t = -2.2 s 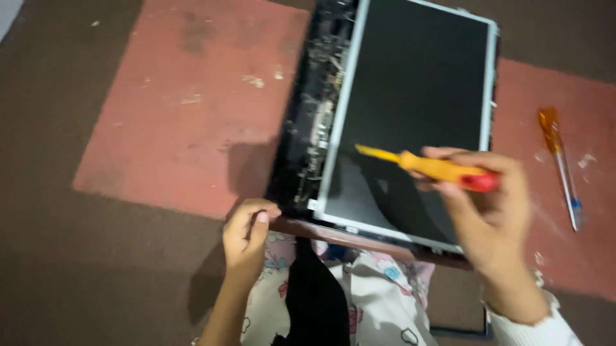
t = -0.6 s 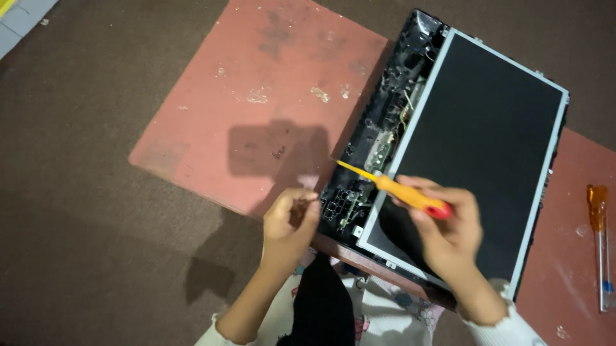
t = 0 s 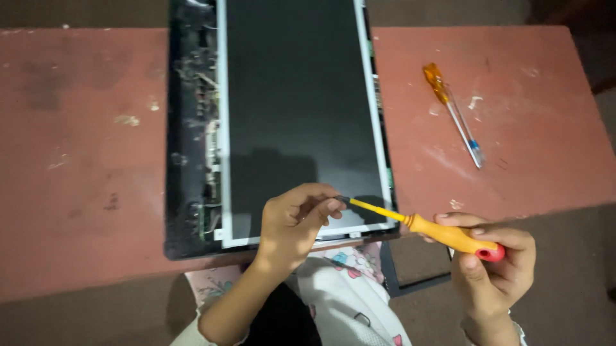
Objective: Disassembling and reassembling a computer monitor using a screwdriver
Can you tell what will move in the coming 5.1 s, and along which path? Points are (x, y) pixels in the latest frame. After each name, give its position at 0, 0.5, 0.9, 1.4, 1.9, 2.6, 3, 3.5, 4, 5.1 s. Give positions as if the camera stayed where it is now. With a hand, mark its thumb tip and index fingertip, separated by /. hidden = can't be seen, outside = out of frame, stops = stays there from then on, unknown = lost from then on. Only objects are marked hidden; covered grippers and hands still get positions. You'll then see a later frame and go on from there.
yellow screwdriver with red cap: (428, 229) (484, 244) (499, 250) (476, 214) (453, 217) (426, 207) (435, 219) (440, 205) (431, 198) (432, 206)
small black screw: (342, 199) (399, 208) (415, 220) (411, 211) (409, 211) hidden hidden hidden hidden hidden
left hand: (335, 201)/(336, 195) (388, 208)/(397, 206) (401, 216)/(410, 217) (378, 218)/(404, 213) (385, 218)/(402, 211) (399, 209)/(404, 214) (404, 210)/(402, 205) (406, 211)/(399, 210) (405, 216)/(403, 212) (402, 220)/(398, 208)
right hand: (472, 259)/(479, 240) (529, 273)/(535, 257) (534, 278)/(557, 259) (489, 225)/(499, 206) (450, 236)/(462, 216) (417, 214)/(420, 203) (410, 215)/(419, 213) (412, 211)/(415, 209) (401, 210)/(408, 201) (397, 216)/(412, 205)

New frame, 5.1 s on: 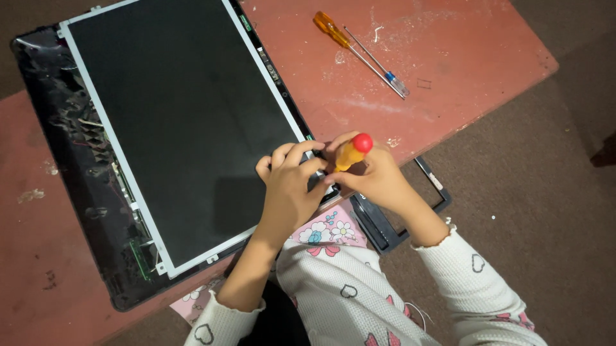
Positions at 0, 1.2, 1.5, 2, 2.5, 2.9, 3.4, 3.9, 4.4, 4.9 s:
yellow screwdriver with red cap: (349, 156) (352, 156) (352, 140) (347, 159) (346, 164) (349, 155) (350, 177) (398, 105) (352, 86) (341, 79)
black computer monitor: (173, 137) (173, 137) (173, 137) (173, 137) (173, 137) (173, 137) (173, 137) (198, 139) (232, 144) (239, 126)
left hand: (333, 180)/(326, 170) (330, 178)/(328, 177) (330, 176)/(328, 173) (312, 165)/(317, 146) (309, 166)/(308, 142) (271, 170)/(271, 149) (89, 239)/(69, 221) (127, 244)/(96, 228) (205, 263)/(173, 248) (130, 199)/(114, 183)
right hand: (321, 179)/(331, 163) (329, 174)/(326, 173) (323, 173)/(328, 161) (328, 177)/(333, 172) (331, 175)/(335, 172) (330, 179)/(338, 174) (340, 182)/(331, 180) (359, 138)/(374, 145) (378, 100)/(377, 98) (323, 149)/(334, 113)

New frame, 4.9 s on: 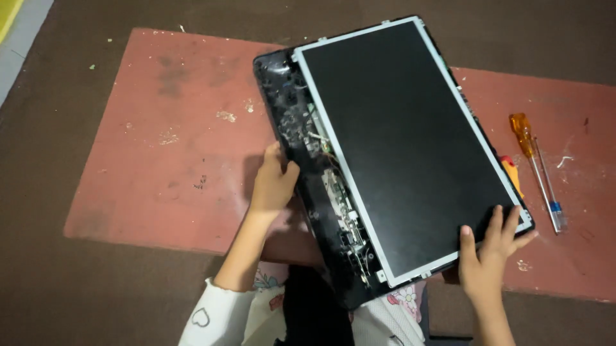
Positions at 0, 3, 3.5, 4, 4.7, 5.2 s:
black computer monitor: (390, 159) (360, 176) stops
black monitor front bezel: (438, 322) outside outside outside (362, 178) (364, 180)
left hand: (291, 164)/(284, 144) (361, 336)/(370, 335) outside unknown
right hand: (468, 230)/(496, 208) outside outside (562, 55)/(573, 93) (416, 237)/(418, 227) (472, 250)/(500, 214)

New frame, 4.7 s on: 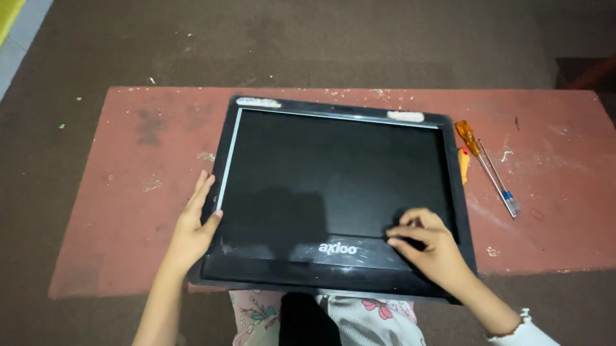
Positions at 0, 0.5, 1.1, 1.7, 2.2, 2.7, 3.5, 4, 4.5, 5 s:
left hand: (218, 212)/(214, 177) (220, 207)/(215, 180) (239, 214)/(222, 183) (337, 266)/(339, 225) (251, 189)/(227, 160) (251, 137)/(222, 104) (321, 74)/(312, 43) (332, 59)/(326, 30) (266, 27)/outside (310, 52)/(296, 20)
right hand: (391, 243)/(391, 233) (442, 247)/(459, 210) (438, 241)/(458, 208) (336, 288)/(343, 232) (434, 200)/(457, 167) (444, 139)/(465, 114) (344, 75)/(354, 53) (328, 66)/(331, 60) (374, 42)/(384, 33) (331, 60)/(348, 45)

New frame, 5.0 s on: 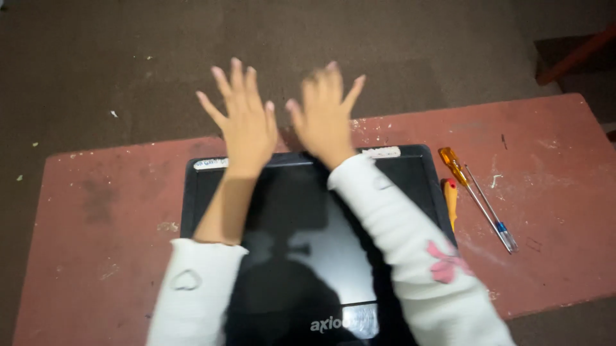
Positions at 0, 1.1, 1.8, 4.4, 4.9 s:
black computer monitor: (316, 255) (316, 255) (316, 255) (58, 237) (73, 315)
left hand: (265, 104)/(244, 70) (232, 278)/(196, 238) outside (127, 309)/(124, 282) unknown
right hand: (291, 106)/(308, 87) (410, 251)/(431, 203) (306, 264)/(310, 198) outside outside

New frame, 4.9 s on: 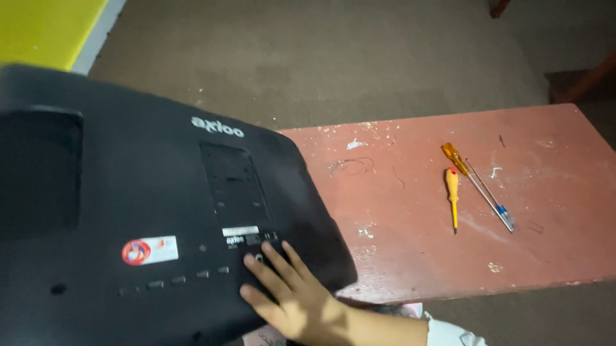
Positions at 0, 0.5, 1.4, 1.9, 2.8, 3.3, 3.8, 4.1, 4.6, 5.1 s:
yellow screwdriver with red cap: (453, 198) (453, 198) (453, 198) (453, 198) (453, 198) (447, 175) (220, 172) (207, 189) (205, 205) (224, 223)
black computer monitor: (164, 211) (286, 209) (330, 202) stops
right hand: (261, 303)/(242, 291) (320, 281)/(302, 266) (353, 268)/(328, 262) (352, 280)/(338, 270) (447, 211)/(455, 217) (444, 195)/(443, 198) (199, 195)/(205, 196) (196, 212)/(197, 218) (195, 228)/(195, 231) (194, 252)/(199, 250)

